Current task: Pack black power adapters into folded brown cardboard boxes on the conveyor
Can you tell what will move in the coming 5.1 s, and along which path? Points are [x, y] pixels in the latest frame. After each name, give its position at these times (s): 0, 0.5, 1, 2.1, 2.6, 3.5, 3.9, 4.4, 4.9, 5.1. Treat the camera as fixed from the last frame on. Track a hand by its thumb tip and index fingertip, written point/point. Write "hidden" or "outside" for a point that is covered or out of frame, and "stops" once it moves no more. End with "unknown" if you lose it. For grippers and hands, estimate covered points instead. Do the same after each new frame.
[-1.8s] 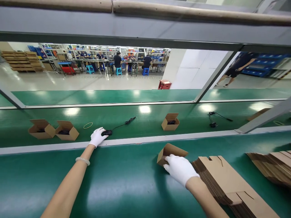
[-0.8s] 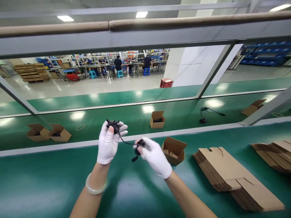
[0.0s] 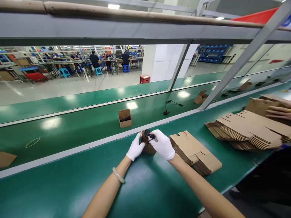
brown cardboard box: [149, 144] [149, 144] [139, 134] [10, 149] stops
black power adapter: [148, 135] [146, 143] [138, 137] [14, 151] stops
brown cardboard box: hidden hidden hidden [140, 150] [121, 163] [117, 163] [123, 166] [125, 137] [136, 136] [133, 135]
black power adapter: [166, 113] [166, 113] [166, 113] [166, 113] [166, 113] [166, 113] [166, 113] [166, 113] [101, 129] [96, 122]
left hand: [143, 142]/[143, 131] [144, 146]/[143, 137] [131, 130]/[131, 127] [133, 146]/[129, 134] [124, 154]/[119, 137] [127, 163]/[123, 154] [129, 165]/[128, 157] [124, 148]/[117, 131] [108, 130]/[105, 129] [101, 122]/[100, 121]
right hand: [150, 135]/[149, 134] [147, 147]/[146, 147] [165, 128]/[166, 132] [147, 133]/[143, 140] [127, 152]/[132, 152] [131, 149]/[123, 144] [131, 158]/[131, 157] [134, 138]/[132, 137] [136, 147]/[135, 146] [134, 141]/[134, 144]

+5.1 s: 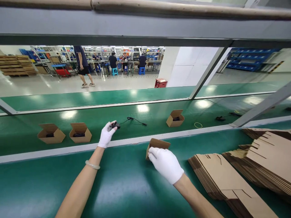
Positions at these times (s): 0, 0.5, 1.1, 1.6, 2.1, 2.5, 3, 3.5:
brown cardboard box: [157, 149] [162, 159] [162, 159] [158, 152] [161, 150] [162, 151] [157, 162] [162, 165]
black power adapter: [115, 125] [102, 133] [130, 183] [166, 155] [176, 135] [186, 130] [157, 160] [158, 165]
left hand: [117, 124]/[116, 122] [95, 125]/[104, 120] [127, 152]/[130, 146] [149, 150]/[144, 137] [159, 135]/[153, 132] [160, 138]/[157, 137] [147, 154]/[151, 147] [152, 160]/[155, 149]
right hand: [151, 152]/[150, 154] [106, 196]/[105, 187] [136, 157]/[132, 149] [166, 144]/[164, 142] [176, 131]/[175, 130] [182, 126]/[183, 125] [159, 154]/[157, 154] [162, 167]/[160, 168]

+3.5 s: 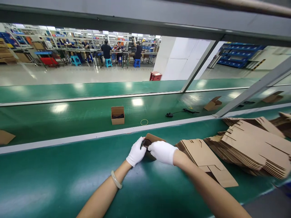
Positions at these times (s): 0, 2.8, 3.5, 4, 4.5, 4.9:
brown cardboard box: [151, 147] [33, 128] stops
black power adapter: [147, 144] [27, 128] stops
brown cardboard box: hidden [126, 145] [133, 157] [139, 134] [148, 135] [151, 133]
black power adapter: [169, 115] [169, 115] [169, 115] [169, 115] [106, 121] [98, 108]
left hand: [143, 145]/[147, 136] [130, 155]/[125, 146] [134, 161]/[132, 152] [127, 146]/[121, 126] [110, 124]/[109, 121] [99, 107]/[102, 105]
right hand: [152, 149]/[150, 151] [137, 132]/[131, 129] [135, 149]/[135, 150] [142, 137]/[140, 140] [143, 143]/[143, 142] [133, 136]/[133, 132]

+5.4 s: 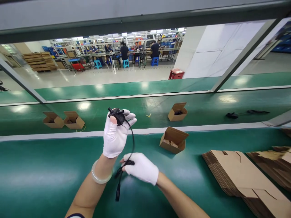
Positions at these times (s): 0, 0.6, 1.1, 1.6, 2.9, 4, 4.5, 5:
brown cardboard box: [173, 140] [173, 140] [172, 140] [175, 143] [174, 142] [83, 116] stops
black power adapter: [118, 116] [174, 142] [175, 140] [177, 142] [175, 145] [82, 117] stops
brown cardboard box: hidden hidden hidden hidden [247, 181] [173, 146] [165, 156] [151, 158]
left hand: [115, 115]/[121, 112] [158, 144]/[156, 134] [166, 139]/[168, 130] [168, 142]/[168, 134] [162, 135]/[164, 131] [175, 165]/[160, 132] [172, 181]/[166, 151] [148, 151]/[146, 138]
right hand: [126, 164]/[121, 162] [174, 137]/[172, 139] [173, 139]/[171, 138] [173, 145]/[172, 143] [231, 145]/[235, 150] [180, 133]/[172, 133] [168, 136]/[162, 138] [162, 143]/[158, 135]

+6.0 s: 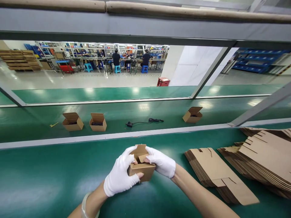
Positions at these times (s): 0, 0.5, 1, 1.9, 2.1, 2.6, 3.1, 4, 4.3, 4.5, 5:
brown cardboard box: [142, 166] [141, 171] [139, 141] [163, 138] [163, 138] [163, 138] [163, 138] [165, 144] [160, 144] [156, 129] [153, 119]
black power adapter: [129, 125] [129, 125] [129, 125] [100, 114] [106, 112] [110, 130] [140, 143] [156, 147] [159, 147] [155, 131] [154, 121]
left hand: [141, 174]/[136, 166] [139, 174]/[138, 163] [136, 151]/[132, 133] [99, 112]/[102, 111] [99, 106]/[106, 107] [110, 125]/[112, 124] [135, 138]/[141, 135] [156, 142]/[158, 135] [153, 137]/[153, 133] [149, 124]/[149, 121] [150, 118]/[144, 114]
right hand: [144, 159]/[135, 148] [139, 165]/[140, 165] [149, 142]/[143, 140] [149, 139]/[148, 140] [125, 149]/[126, 137] [131, 145]/[128, 147] [145, 140]/[143, 140] [158, 144]/[158, 144] [173, 138]/[170, 140] [207, 143]/[208, 144] [218, 148]/[219, 151]

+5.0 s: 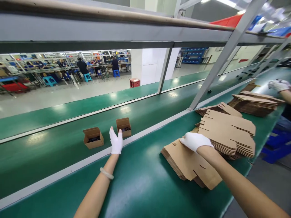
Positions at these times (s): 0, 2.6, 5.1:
brown cardboard box: [190, 160] [99, 161] hidden
left hand: [120, 128]/[114, 125] [103, 166]/[97, 149] unknown
right hand: [183, 138]/[185, 140] [129, 155]/[125, 150] [138, 144]/[131, 142]

